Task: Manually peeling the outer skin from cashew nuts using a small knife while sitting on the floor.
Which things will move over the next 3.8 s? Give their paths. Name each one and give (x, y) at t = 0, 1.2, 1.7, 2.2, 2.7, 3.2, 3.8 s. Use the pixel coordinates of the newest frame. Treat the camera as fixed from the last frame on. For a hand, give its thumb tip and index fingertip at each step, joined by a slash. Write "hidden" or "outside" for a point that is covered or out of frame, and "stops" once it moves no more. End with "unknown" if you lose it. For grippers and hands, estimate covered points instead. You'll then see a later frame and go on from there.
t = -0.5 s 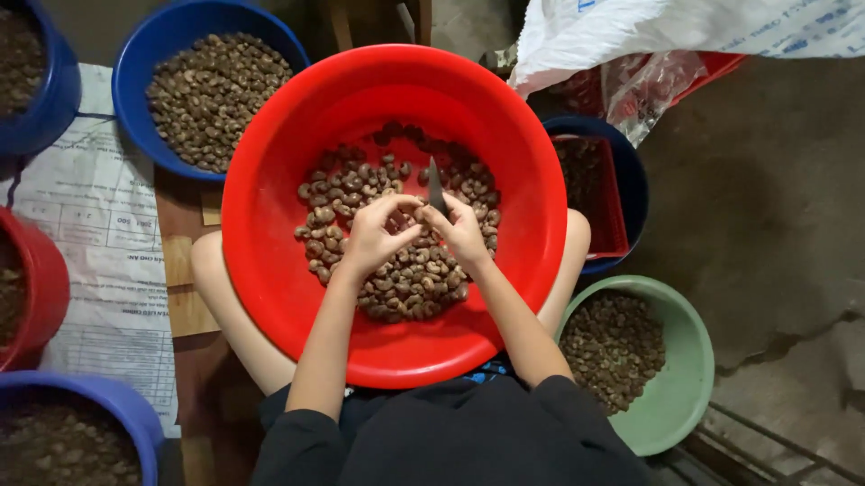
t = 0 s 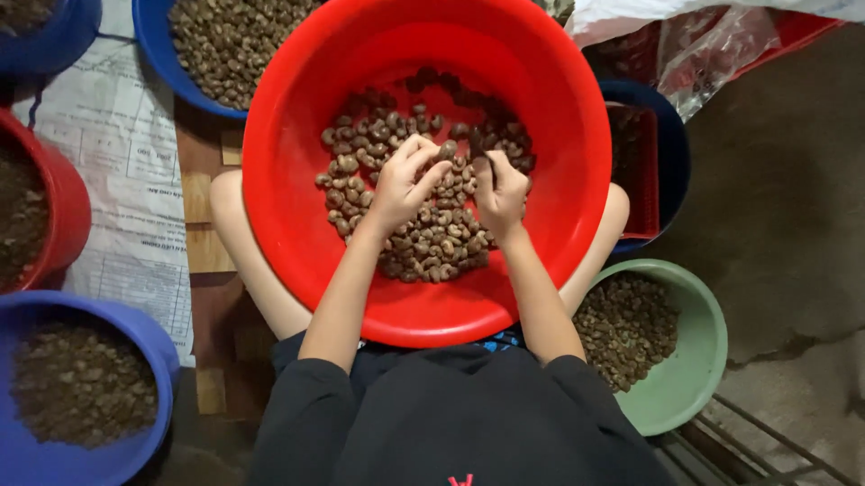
small dark-bladed knife: (477, 146) (705, 182) (498, 129) (464, 160) (460, 167) (483, 161) (460, 162)
cashew nut: hidden hidden (467, 159) (441, 146) (444, 155) (461, 171) (442, 156)
left hand: (448, 163)/(452, 157) (469, 225)/(470, 221) (461, 168)/(468, 162) (438, 160)/(441, 153) (448, 172)/(447, 157) (462, 193)/(461, 176) (446, 168)/(443, 155)
right hand: (480, 161)/(473, 166) (694, 166)/(700, 162) (501, 155)/(494, 159) (468, 169)/(469, 166) (469, 173)/(477, 178) (462, 172)/(467, 178) (469, 172)/(477, 180)

